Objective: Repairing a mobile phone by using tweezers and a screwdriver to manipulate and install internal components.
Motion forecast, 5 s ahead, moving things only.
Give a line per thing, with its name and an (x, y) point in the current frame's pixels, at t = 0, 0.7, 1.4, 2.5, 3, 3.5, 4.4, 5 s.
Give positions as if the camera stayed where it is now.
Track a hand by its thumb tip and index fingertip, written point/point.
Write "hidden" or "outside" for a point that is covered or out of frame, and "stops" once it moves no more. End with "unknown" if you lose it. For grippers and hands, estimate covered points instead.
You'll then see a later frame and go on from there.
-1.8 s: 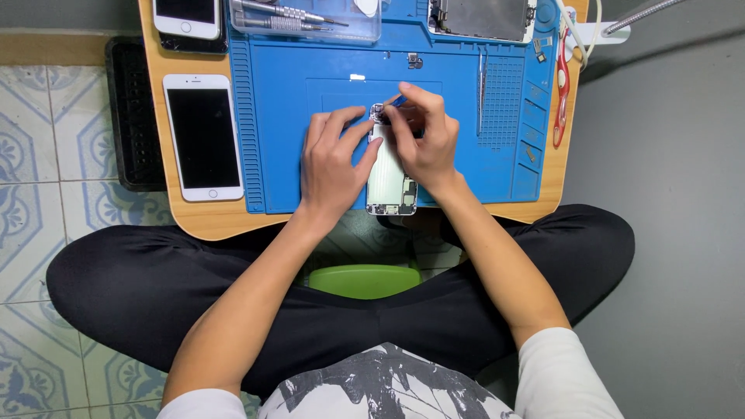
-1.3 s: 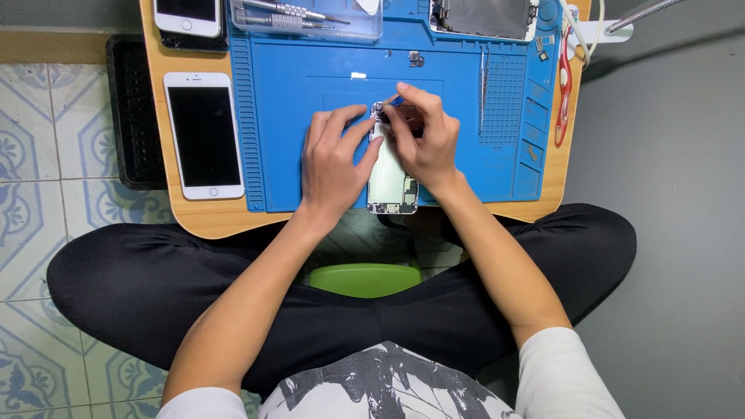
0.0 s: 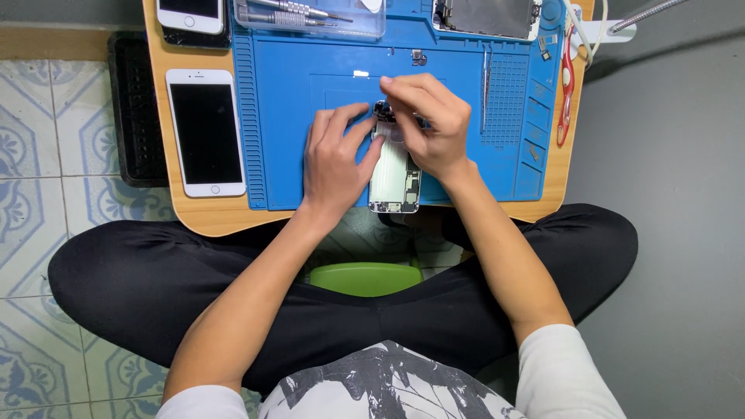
blue-handled screwdriver: (388, 99) (423, 88) (456, 78) (319, 29) outside (317, 3) stops
left hand: (378, 135)/(375, 118) (379, 134)/(374, 120) (377, 135)/(375, 120) (373, 137)/(381, 117) (378, 136)/(379, 119) (375, 138)/(387, 111) stops
right hand: (394, 94)/(382, 85) (385, 97)/(389, 95) (384, 101)/(384, 98) (453, 62)/(457, 59) outside (393, 11)/(387, 6) (360, 341)/(368, 305) (360, 325)/(367, 310)

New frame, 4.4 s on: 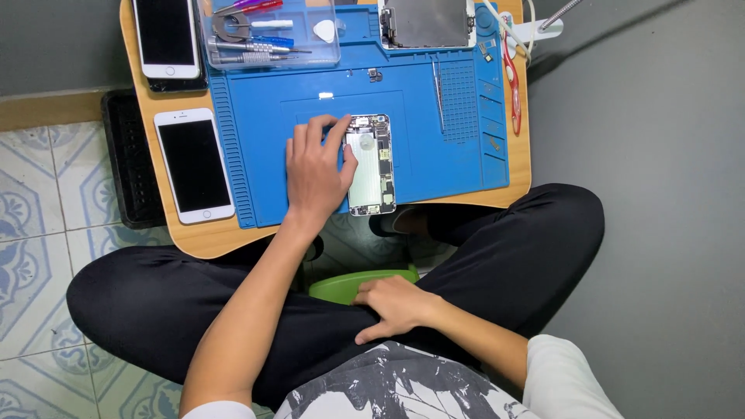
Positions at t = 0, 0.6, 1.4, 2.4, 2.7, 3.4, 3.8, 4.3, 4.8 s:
small dark vape-like device: hidden hidden hidden hidden (350, 231) (444, 330) (452, 342) (452, 345) (449, 350)
left hand: (344, 146)/(348, 120) (343, 147)/(346, 122) (329, 143)/(334, 123) (335, 147)/(343, 131) (348, 158)/(342, 132) (366, 166)/(343, 130) (366, 163)/(342, 136) (366, 163)/(344, 129) (366, 162)/(348, 126)
right hand: (356, 342)/(361, 309) (358, 330)/(363, 316) (346, 242)/(372, 260) (344, 202)/(351, 200) (344, 238)/(347, 241) (466, 400)/(464, 416) (467, 407)/(449, 418) (474, 395)/(452, 409) (472, 383)/(457, 411)

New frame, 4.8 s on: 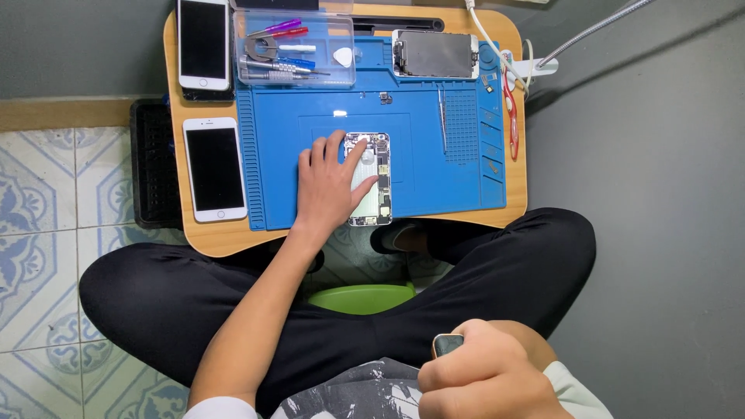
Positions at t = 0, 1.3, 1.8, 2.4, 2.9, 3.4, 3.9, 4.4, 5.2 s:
curved metal tweezers: (442, 120) (442, 120) (442, 120) (442, 120) (443, 118) (428, 109) (369, 121) (372, 120) (385, 144)
small silver metal bracket: (340, 113) (340, 113) (340, 113) (340, 113) (340, 113) (340, 113) (340, 113) (353, 115) (342, 144)
left hand: (375, 175)/(361, 140) (367, 162)/(377, 137) (369, 164)/(376, 137) (373, 163)/(370, 141) (370, 162)/(367, 142) (355, 152)/(342, 135) (352, 154)/(339, 135) (351, 152)/(338, 135) (341, 137)/(348, 149)
right hand: (468, 378)/(452, 403) (349, 248)/(359, 243) (349, 274)/(357, 266) (350, 288)/(358, 282) (445, 102)/(457, 109) (419, 112)/(424, 109) (363, 118)/(359, 114) (366, 117)/(360, 116) (383, 142)/(380, 129)

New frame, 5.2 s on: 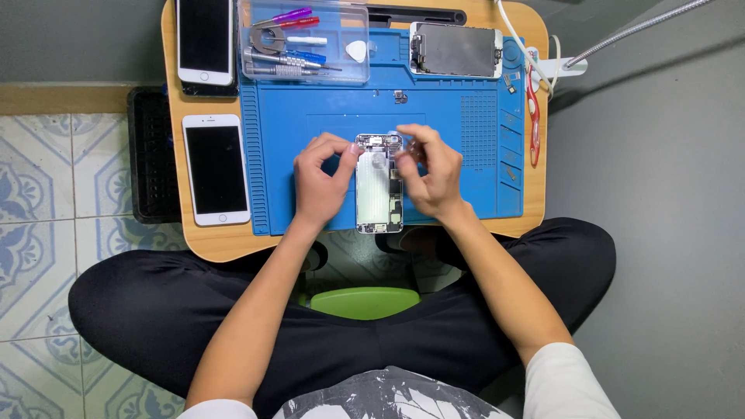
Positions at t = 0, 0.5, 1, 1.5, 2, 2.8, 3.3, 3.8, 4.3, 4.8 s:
curved metal tweezers: (403, 150) (393, 163) (393, 165) (395, 153) (390, 149) (392, 152) (392, 153) (392, 154) (392, 154) (402, 133)
left hand: (355, 141)/(362, 153) (366, 151)/(369, 165) (363, 150)/(366, 168) (357, 148)/(364, 157) (368, 165)/(365, 155) stops
right hand: (401, 149)/(399, 135) (377, 157)/(372, 156) (374, 159)/(370, 156) (382, 146)/(377, 145) (381, 144)/(376, 142) (377, 147)/(373, 143) (374, 145)/(372, 144) (375, 145)/(372, 145) (374, 145)/(371, 144) (382, 139)/(393, 110)

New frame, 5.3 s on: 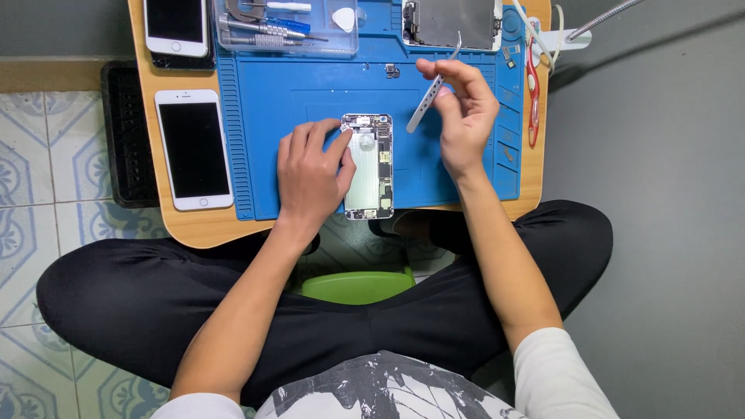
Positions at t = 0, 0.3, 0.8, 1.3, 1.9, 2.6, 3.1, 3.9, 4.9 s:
curved metal tweezers: (431, 93) (416, 93) (385, 96) (385, 96) (381, 135) (397, 150) (408, 156) (399, 167) (395, 170)
left hand: (343, 147)/(349, 134) (338, 147)/(345, 133) (337, 148)/(343, 135) (341, 143)/(343, 137) (343, 124)/(346, 123) (345, 129)/(350, 135) (351, 134)/(353, 130) stops
right hand: (440, 85)/(435, 66) (395, 90)/(390, 85) (364, 89)/(359, 87) (364, 88)/(358, 87) (363, 133)/(359, 133) (372, 141)/(369, 147) (374, 141)/(371, 142) (371, 149)/(366, 152) (372, 150)/(363, 156)

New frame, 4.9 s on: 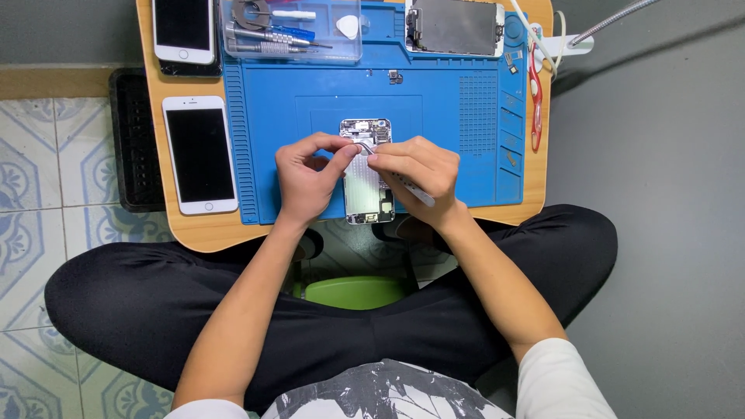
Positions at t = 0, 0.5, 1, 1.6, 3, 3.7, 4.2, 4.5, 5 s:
curved metal tweezers: (399, 177) (405, 171) (407, 154) (414, 150) (397, 137) stops
left hand: (354, 144)/(354, 139) (357, 146)/(358, 139) (357, 149)/(361, 141) (357, 155)/(356, 156) (343, 154)/(352, 136) stops
right hand: (377, 157)/(367, 163) (372, 156)/(369, 162) (377, 148)/(378, 148) (380, 148)/(379, 147) (374, 129)/(371, 132) stops

